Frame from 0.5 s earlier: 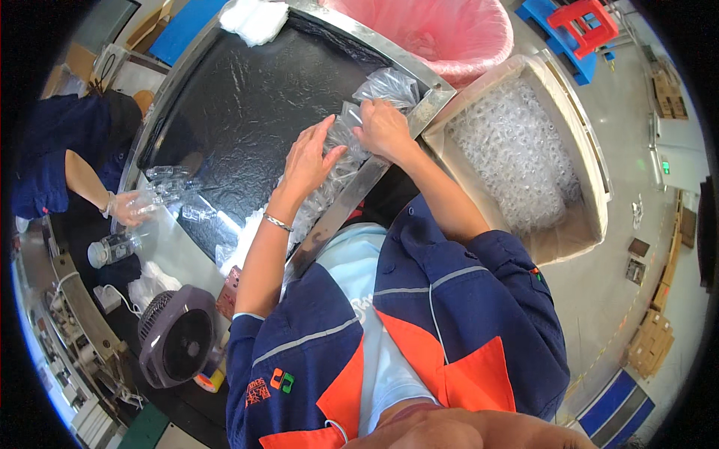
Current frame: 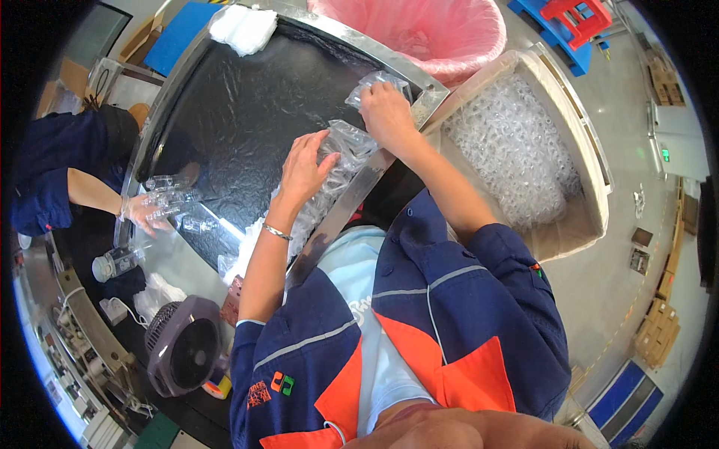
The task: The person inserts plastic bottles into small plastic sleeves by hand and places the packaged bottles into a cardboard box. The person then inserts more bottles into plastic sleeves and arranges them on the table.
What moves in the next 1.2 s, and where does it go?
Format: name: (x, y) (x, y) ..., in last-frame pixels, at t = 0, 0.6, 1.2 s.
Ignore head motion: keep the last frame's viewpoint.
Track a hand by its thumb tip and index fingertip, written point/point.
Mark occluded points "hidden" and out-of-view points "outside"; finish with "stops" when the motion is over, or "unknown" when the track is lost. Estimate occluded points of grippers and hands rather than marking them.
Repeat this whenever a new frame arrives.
small bunch of clear sleeved bottles: (377, 90) (385, 89) (360, 96)
left hand: (335, 157)/(326, 132) (333, 158)/(321, 131) (252, 255)/(238, 243)
right hand: (364, 111)/(368, 99) (362, 127)/(362, 126) (367, 112)/(372, 94)

